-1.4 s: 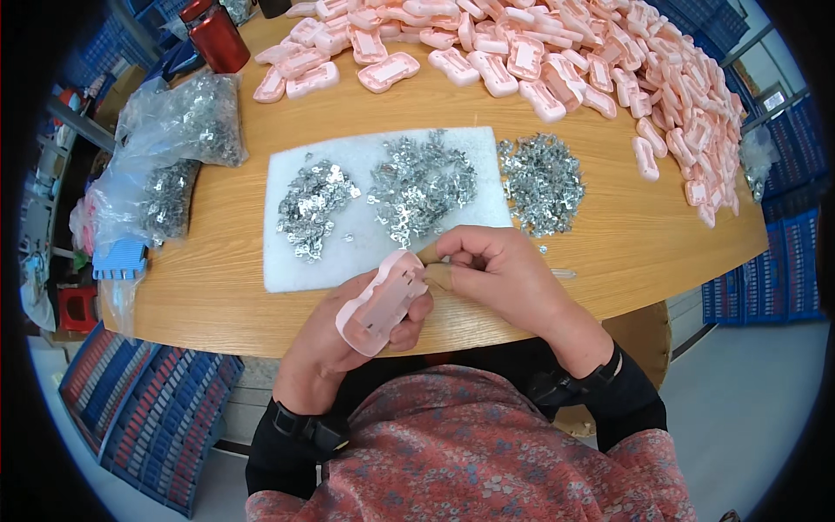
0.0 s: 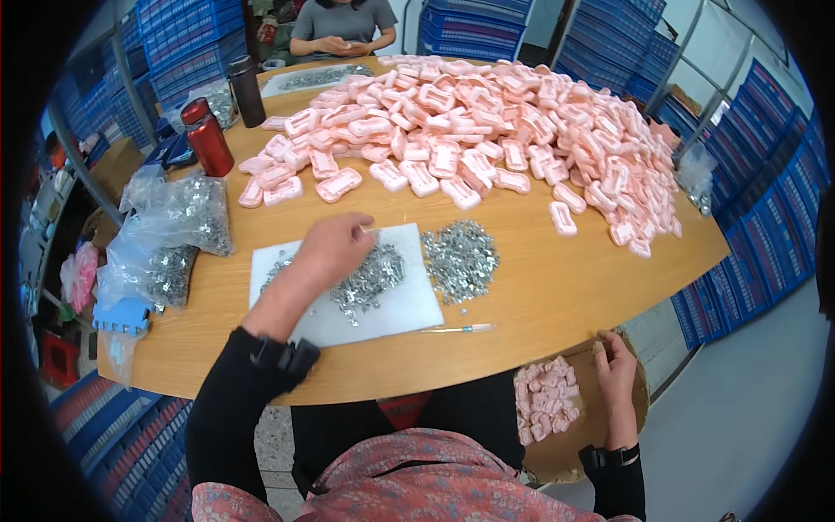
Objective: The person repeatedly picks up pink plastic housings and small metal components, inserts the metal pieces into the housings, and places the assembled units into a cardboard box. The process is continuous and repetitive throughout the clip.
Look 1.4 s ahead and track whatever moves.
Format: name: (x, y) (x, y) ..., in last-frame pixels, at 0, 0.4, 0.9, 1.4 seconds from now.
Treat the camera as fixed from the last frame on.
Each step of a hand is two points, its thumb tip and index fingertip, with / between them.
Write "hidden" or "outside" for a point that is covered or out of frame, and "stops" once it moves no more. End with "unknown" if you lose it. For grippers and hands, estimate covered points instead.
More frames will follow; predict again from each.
pink plastic housing: (339, 184) (345, 187) (390, 219) (440, 351)
left hand: (372, 237)/(364, 224) (343, 204)/(330, 193) (377, 241)/(371, 210) (416, 369)/(442, 301)
right hand: (597, 348)/(600, 336) (551, 321)/(548, 310) (506, 320)/(502, 311) (464, 354)/(459, 329)

